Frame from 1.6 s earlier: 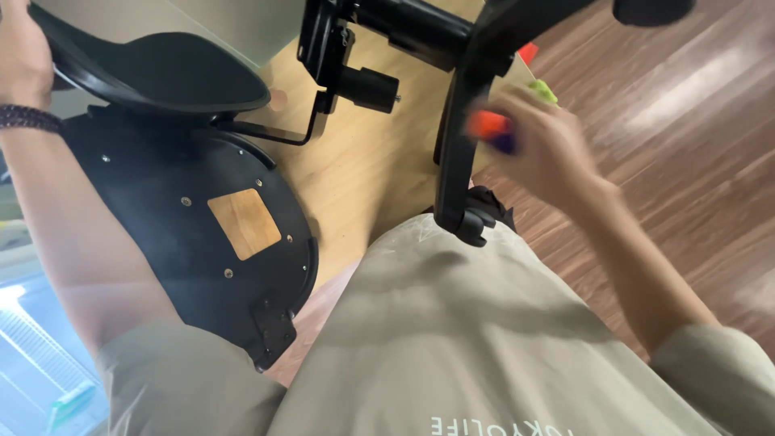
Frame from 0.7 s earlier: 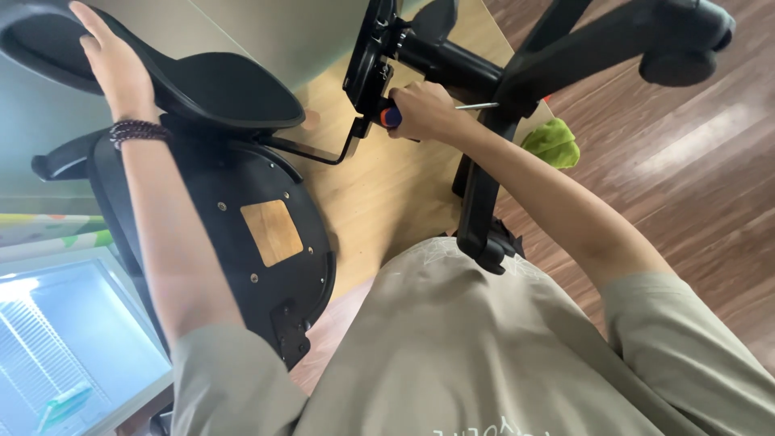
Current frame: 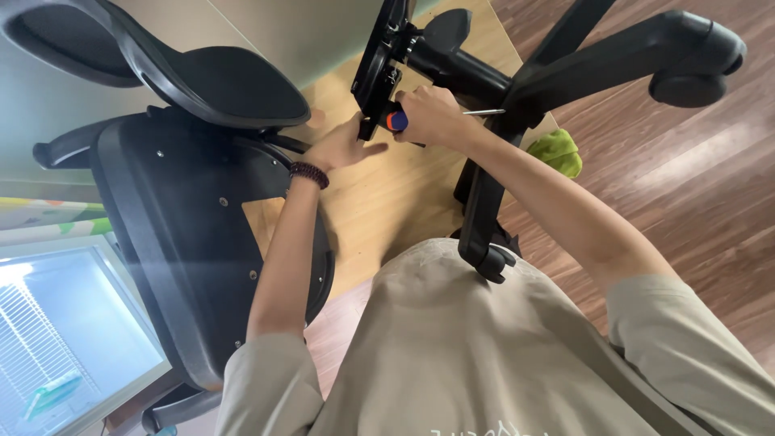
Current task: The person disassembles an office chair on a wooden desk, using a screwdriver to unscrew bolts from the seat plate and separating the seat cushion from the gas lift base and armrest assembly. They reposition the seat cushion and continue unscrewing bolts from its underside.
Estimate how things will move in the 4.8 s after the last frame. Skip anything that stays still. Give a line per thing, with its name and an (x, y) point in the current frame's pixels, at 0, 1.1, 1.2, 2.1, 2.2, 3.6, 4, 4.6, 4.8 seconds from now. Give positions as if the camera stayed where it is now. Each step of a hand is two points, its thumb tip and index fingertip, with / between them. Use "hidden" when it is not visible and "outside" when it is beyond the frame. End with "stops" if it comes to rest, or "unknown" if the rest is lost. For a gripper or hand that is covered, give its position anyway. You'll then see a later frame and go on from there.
orange and blue screwdriver: (421, 119) (608, 200) (591, 195) (505, 176) stops
black office chair frame with wheeled base and backrest: (424, 56) (446, 65) (445, 65) (437, 68) stops
left hand: (383, 145)/(359, 109) (385, 134)/(375, 139) stops
right hand: (401, 140)/(405, 111) (638, 169)/(615, 183) (614, 184)/(600, 187) (500, 186)/(501, 169) stops

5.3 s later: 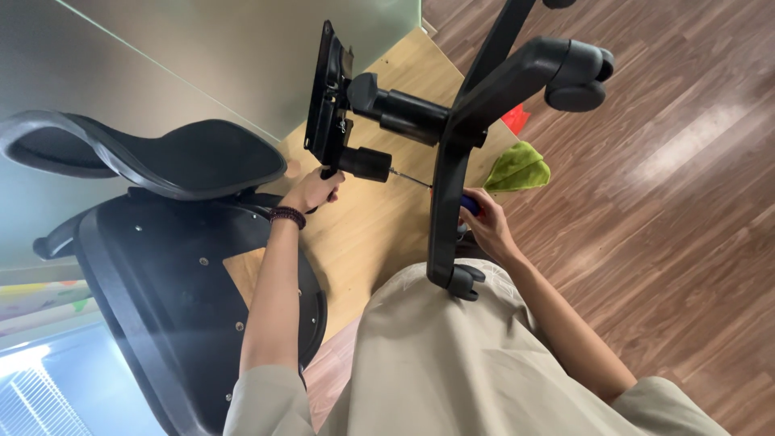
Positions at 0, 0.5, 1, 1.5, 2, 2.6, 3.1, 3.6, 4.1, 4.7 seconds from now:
right hand: (458, 208)/(456, 194) (457, 211)/(456, 195) (458, 206)/(456, 190) (456, 209)/(454, 194) (450, 217)/(447, 199) (467, 191)/(453, 197) (457, 204)/(464, 200) (460, 199)/(454, 200) (459, 205)/(462, 189) (453, 207)/(452, 197)

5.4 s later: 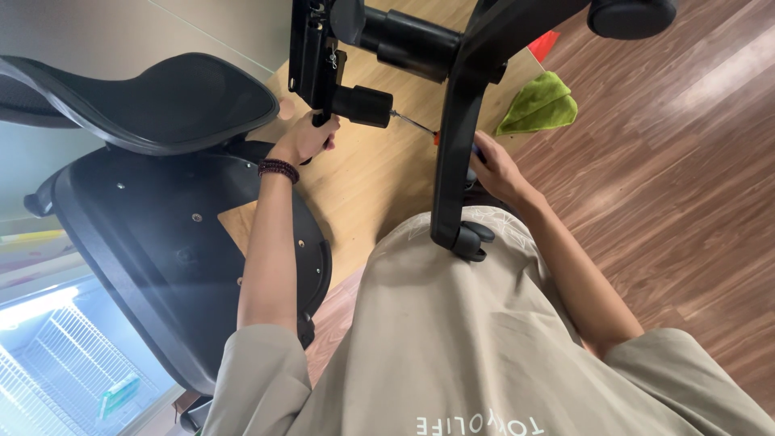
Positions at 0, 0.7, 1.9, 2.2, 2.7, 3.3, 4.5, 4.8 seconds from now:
orange and blue screwdriver: (437, 138) (438, 140) (446, 150) (468, 141) (483, 121) (478, 97) (559, 98) (574, 89)
black office chair frame with wheeled base and backrest: (377, 30) (379, 32) (395, 35) (393, 35) (400, 15) (355, 33) (384, 7) (396, 7)
left hand: (337, 122)/(335, 133) (338, 123)/(336, 132) (348, 122)/(343, 131) (360, 124)/(357, 116) (373, 94)/(370, 103) (361, 84)/(352, 85) (382, 106)/(364, 85) (391, 105)/(363, 80)
right hand: (464, 154)/(454, 139) (459, 155)/(453, 142) (447, 163)/(449, 155) (463, 157)/(464, 140) (477, 122)/(481, 116) (474, 106)/(477, 100) (545, 105)/(529, 123) (563, 99)/(547, 120)

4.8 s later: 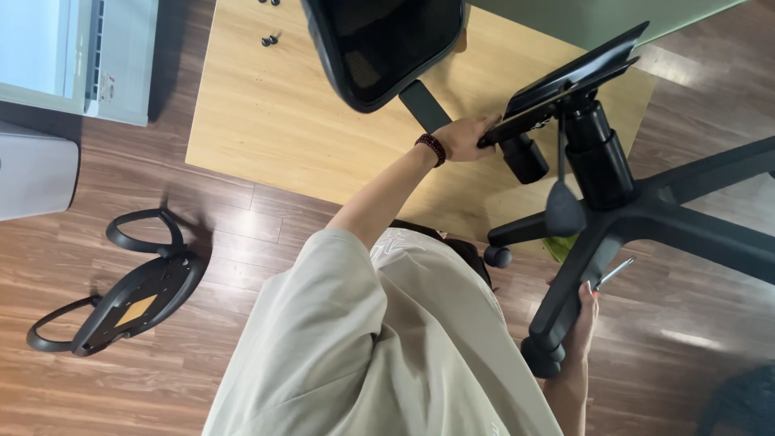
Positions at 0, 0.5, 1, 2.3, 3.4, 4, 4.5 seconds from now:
orange and blue screwdriver: (597, 286) (613, 299) (615, 290) (534, 274) (500, 268) (482, 261) (495, 260)
black office chair frame with wheeled base and backrest: (586, 124) (583, 140) (579, 143) (513, 144) (500, 156) (498, 168) (513, 160)
left hand: (492, 151)/(497, 114) (495, 157)/(502, 115) (494, 155)/(505, 112) (457, 131)/(463, 110) (464, 156)/(471, 140) (452, 182)/(464, 160) (473, 153)/(484, 135)
right hand: (588, 283)/(561, 280) (600, 300)/(570, 297) (600, 306)/(573, 299) (525, 262)/(512, 262) (490, 253)/(482, 261) (467, 251)/(471, 260) (475, 249)/(479, 255)

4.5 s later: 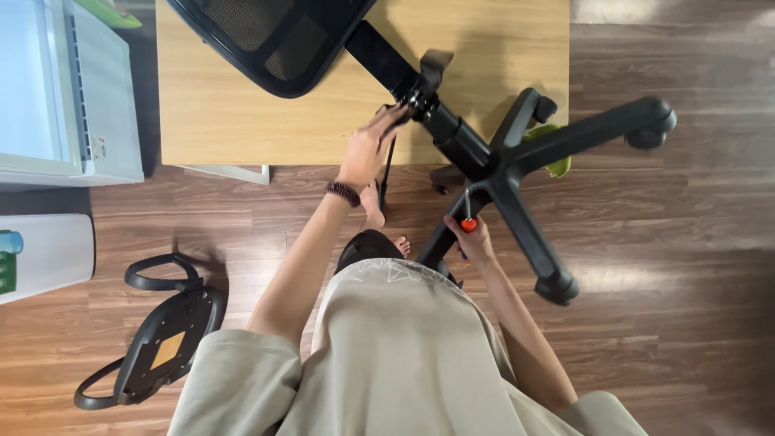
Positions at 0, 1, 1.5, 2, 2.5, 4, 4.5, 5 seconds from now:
orange and blue screwdriver: (469, 224) (526, 149) (562, 122) (564, 118) (547, 133) (115, 236) (12, 231) (95, 212)
black office chair frame with wheeled base and backrest: (441, 124) (450, 26) (477, 14) (472, 2) outside outside stops
black seat cushion with armrests: (170, 343) (170, 343) (170, 343) (170, 343) (170, 343) (170, 343) (170, 343) (180, 368)
left hand: (398, 129)/(403, 107) outside unknown
right hand: (444, 219)/(454, 223) (498, 135)/(493, 144) (531, 104)/(524, 119) (548, 97)/(533, 113) (557, 107)/(528, 123) (108, 254)/(113, 248) (14, 245)/(9, 237) (91, 224)/(96, 219)

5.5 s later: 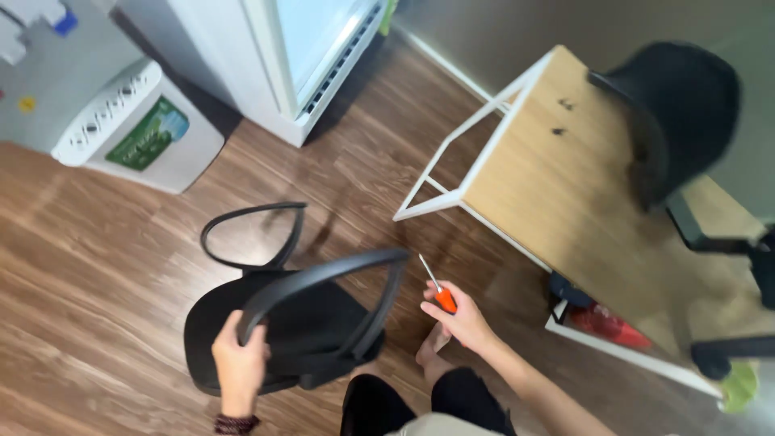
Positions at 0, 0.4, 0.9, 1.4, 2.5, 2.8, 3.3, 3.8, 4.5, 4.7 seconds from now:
orange and blue screwdriver: (444, 299) (581, 260) (722, 199) (682, 219) (628, 212) (626, 227) (635, 233) (630, 234) (616, 292) (646, 333)
black seat cushion with armrests: (281, 329) (370, 269) (519, 204) (504, 161) (505, 147) (506, 145) (507, 144) (512, 150) (524, 140) (531, 141)
left hand: (262, 320)/(260, 319) (468, 326)/(440, 327) (585, 176)/(542, 116) (559, 244)/(545, 231) (461, 258)/(456, 246) (456, 259)/(451, 250) (465, 270)/(463, 254) (490, 294)/(490, 250) (583, 270)/(618, 224) (601, 272)/(635, 231)
right hand: (427, 304)/(430, 286) (581, 257)/(569, 247) (723, 177)/(726, 165) (672, 203)/(684, 191) (598, 228)/(614, 221) (594, 243)/(610, 238) (606, 244)/(617, 242) (602, 259)/(609, 244) (602, 299)/(622, 279) (636, 335)/(636, 327)

